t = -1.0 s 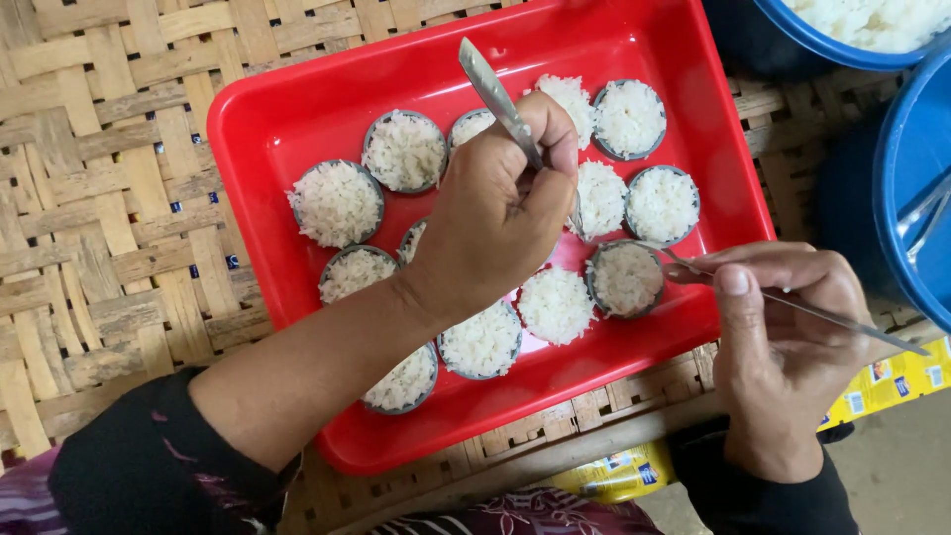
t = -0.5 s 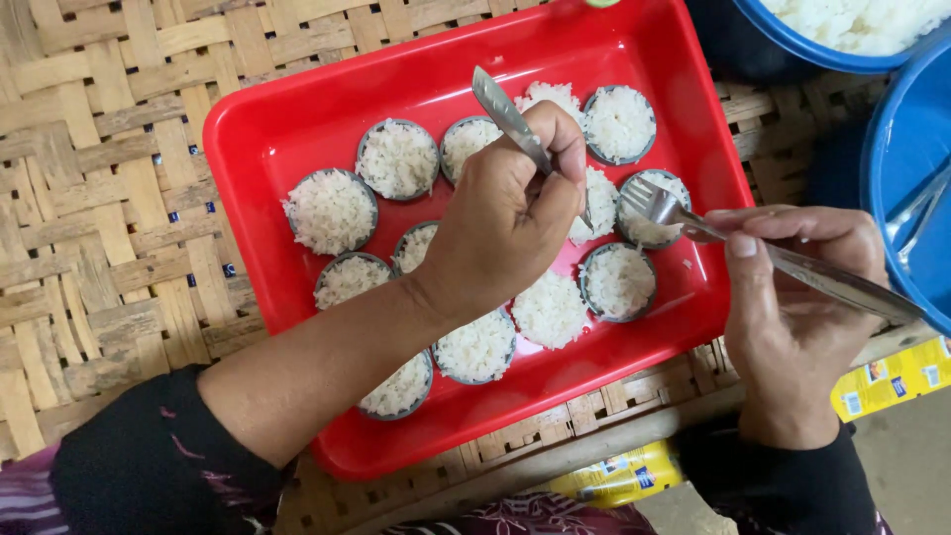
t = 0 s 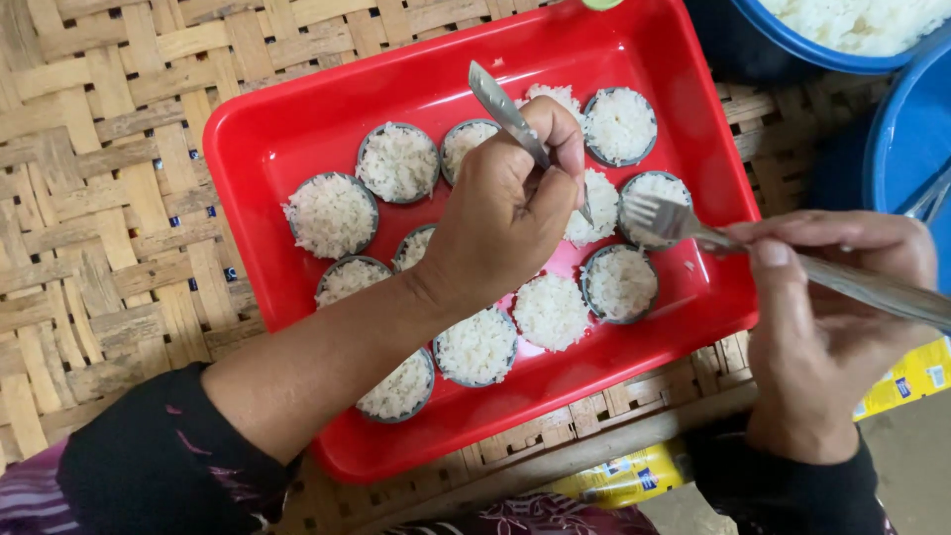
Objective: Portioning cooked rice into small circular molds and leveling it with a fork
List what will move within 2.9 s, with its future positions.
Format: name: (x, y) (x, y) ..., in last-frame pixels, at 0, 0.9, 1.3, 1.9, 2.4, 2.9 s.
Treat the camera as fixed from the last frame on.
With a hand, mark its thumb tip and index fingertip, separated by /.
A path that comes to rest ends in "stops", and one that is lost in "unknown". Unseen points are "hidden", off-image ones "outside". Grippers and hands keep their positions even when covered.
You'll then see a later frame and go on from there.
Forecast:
metal fork: (795, 265) (764, 296) (758, 299) (763, 328) (762, 310) (786, 307)
metal utensil with pointed patterned handle: (533, 144) (562, 178) (539, 163) (557, 179) (555, 178) (575, 201)
left hand: (567, 178)/(576, 176) (585, 222)/(589, 218) (569, 205)/(577, 205) (584, 222)/(586, 215) (588, 220)/(595, 215) (594, 235)/(604, 232)
right hand: (769, 241)/(821, 237) (752, 284)/(792, 282) (731, 285)/(767, 277) (744, 337)/(768, 327) (730, 304)/(770, 297) (766, 297)/(798, 288)

